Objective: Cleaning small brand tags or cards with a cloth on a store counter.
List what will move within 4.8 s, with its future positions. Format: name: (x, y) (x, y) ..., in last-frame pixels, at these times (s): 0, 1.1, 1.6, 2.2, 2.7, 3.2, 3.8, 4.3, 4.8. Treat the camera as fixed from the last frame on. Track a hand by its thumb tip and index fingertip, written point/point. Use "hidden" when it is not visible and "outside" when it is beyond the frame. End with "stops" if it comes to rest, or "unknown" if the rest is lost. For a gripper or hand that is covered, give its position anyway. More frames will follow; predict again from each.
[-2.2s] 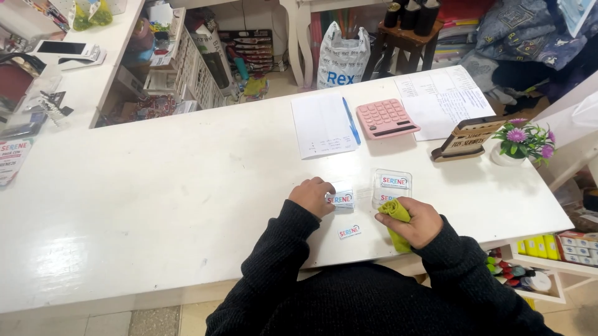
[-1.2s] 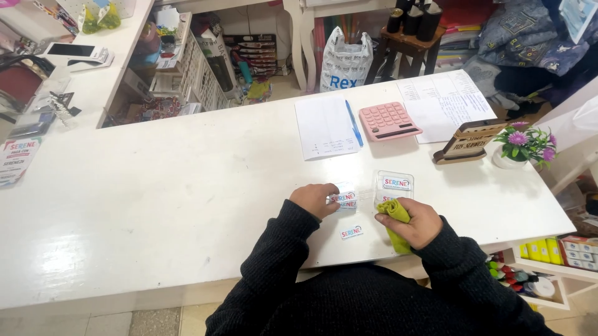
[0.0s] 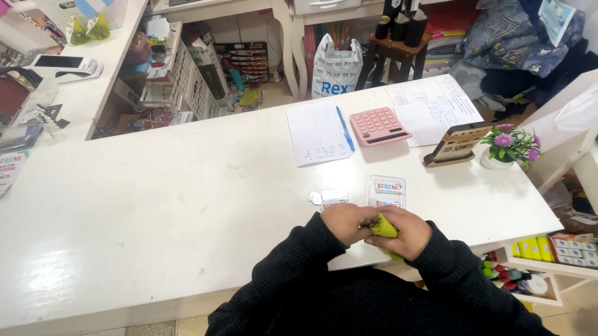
green cleaning cloth: (385, 230) (416, 222) (430, 217) (424, 218) (391, 217) (389, 217) (381, 218) (380, 221) (380, 224)
Serene brand tag: hidden (401, 210) (390, 195) (391, 187) stops
Serene brand tag: hidden hidden hidden hidden (336, 205) (335, 200) (354, 201) (360, 204) (358, 205)
left hand: (370, 232)/(375, 221) (397, 209)/(394, 208) (378, 195)/(378, 188) (376, 194)/(377, 190) (327, 213)/(325, 201) (329, 210)/(326, 196) (339, 206)/(343, 190) (351, 216)/(351, 193) (350, 216)/(350, 193)
right hand: (370, 242)/(375, 223) (396, 230)/(406, 222) (411, 217)/(418, 213) (405, 217)/(412, 214) (375, 221)/(382, 216) (371, 218)/(381, 215) (364, 206)/(369, 193) (365, 205)/(370, 198) (365, 207)/(370, 203)

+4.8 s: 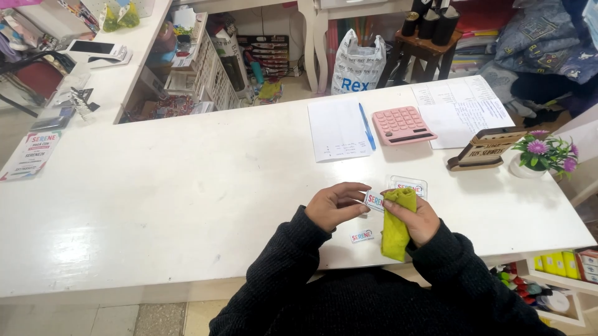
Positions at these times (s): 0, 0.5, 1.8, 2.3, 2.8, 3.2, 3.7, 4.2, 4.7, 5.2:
green cleaning cloth: (397, 221) (395, 219) (392, 226) (434, 215) (458, 218) (454, 216) (454, 216) (420, 214) (411, 217) (407, 217)
Serene brand tag: (377, 201) (372, 200) (368, 217) (401, 191) (409, 189) stops
left hand: (367, 211)/(369, 188) (358, 207)/(360, 198) (379, 221)/(380, 217) (388, 190)/(382, 186) (401, 196)/(401, 186) (401, 199)/(399, 197) (400, 195)/(407, 194) (338, 203)/(340, 189) (337, 205)/(338, 192) (338, 202)/(340, 187)
right hand: (383, 203)/(388, 200) (381, 203)/(387, 197) (374, 228)/(380, 220) (417, 213)/(423, 208) (439, 210)/(444, 204) (436, 209)/(441, 203) (436, 210)/(441, 203) (404, 209)/(409, 201) (396, 214)/(401, 204) (392, 212)/(399, 203)

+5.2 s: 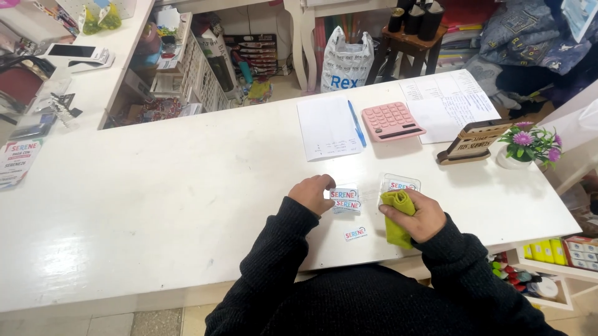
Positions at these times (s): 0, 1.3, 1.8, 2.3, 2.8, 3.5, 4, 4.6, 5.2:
green cleaning cloth: (398, 216) (390, 214) (380, 211) (379, 215) (387, 214) (396, 217) (351, 235) (235, 327) outside
Serene brand tag: (343, 194) (349, 197) (357, 201) (356, 199) (362, 202) (365, 200) hidden hidden outside
left hand: (329, 202)/(330, 187) (336, 196)/(338, 188) (348, 205)/(349, 198) (346, 197)/(346, 191) (334, 194)/(334, 189) (352, 196)/(354, 193) (335, 232)/(338, 227) outside outside
right hand: (383, 211)/(389, 202) (375, 215)/(378, 199) (368, 214)/(371, 199) (365, 216)/(366, 200) (377, 213)/(377, 202) (379, 211)/(387, 188) (346, 238)/(336, 224) (228, 333)/(218, 332) outside

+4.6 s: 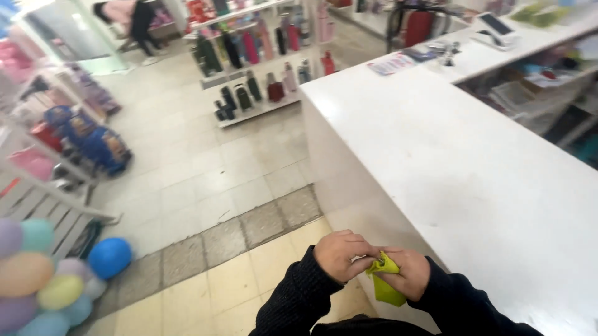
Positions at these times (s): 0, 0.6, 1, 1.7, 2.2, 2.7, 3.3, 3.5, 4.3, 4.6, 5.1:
green cleaning cloth: (385, 278) (349, 315) (325, 276) (274, 253) (262, 262) (260, 271) (275, 272) (298, 262) (352, 298) (347, 300) (343, 293)
Serene brand tag: hidden (325, 305) (300, 280) hidden hidden (237, 254) (203, 234) (241, 253) (345, 290) (335, 289) (324, 283)
left hand: (369, 260)/(375, 256) (314, 304)/(311, 300) (293, 270)/(293, 271) (256, 240)/(254, 240) (237, 248)/(240, 246) (232, 256)/(233, 255) (202, 229)/(207, 226) (248, 242)/(249, 243) (336, 298)/(337, 295) (328, 296)/(328, 296) (314, 282)/(314, 280)
right hand: (380, 273)/(373, 264) (340, 310)/(329, 302) (310, 289)/(304, 236) (262, 247)/(260, 224) (249, 257)/(249, 251) (254, 263)/(252, 264) (269, 255)/(266, 248) (287, 257)/(294, 228) (350, 299)/(342, 298) (344, 299)/(336, 304) (339, 290)/(326, 289)

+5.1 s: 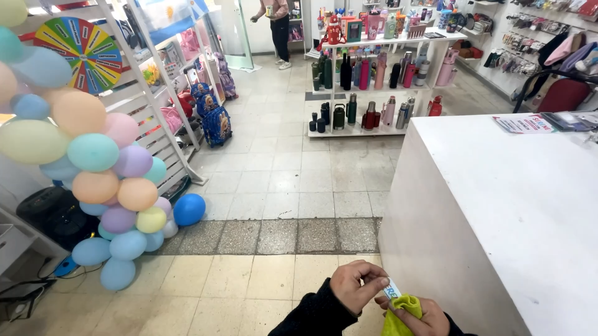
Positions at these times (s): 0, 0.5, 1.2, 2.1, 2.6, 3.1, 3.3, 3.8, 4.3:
green cleaning cloth: (402, 315) (403, 307) (400, 319) outside outside outside outside outside outside
Serene brand tag: (391, 289) (372, 278) (404, 306) outside outside outside outside outside outside
left hand: (382, 283)/(382, 282) (363, 268)/(363, 268) (393, 303)/(395, 299) outside outside outside outside outside outside
right hand: (399, 311)/(384, 304) (392, 305)/(388, 287) (400, 324)/(390, 314) outside outside outside outside outside outside

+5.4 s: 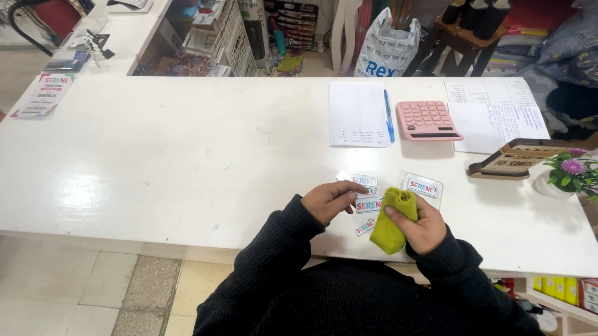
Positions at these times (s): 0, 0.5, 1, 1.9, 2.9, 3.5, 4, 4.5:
green cleaning cloth: (394, 219) (390, 222) (367, 223) (221, 323) (351, 227) (479, 232) (476, 228) (434, 224)
Serene brand tag: (369, 204) (367, 204) (338, 215) outside (311, 194) (431, 189) (430, 197) (424, 196)
left hand: (353, 194)/(365, 190) (359, 205)/(360, 198) (330, 212)/(331, 207) outside (300, 193)/(302, 187) (419, 187)/(418, 183) (421, 193)/(421, 192) (352, 182)/(351, 174)
right hand: (386, 212)/(392, 202) (382, 214)/(389, 205) (353, 228)/(354, 203) (219, 327)/(216, 332) (348, 224)/(332, 216) (477, 218)/(470, 211) (471, 216)/(466, 210) (420, 218)/(424, 204)

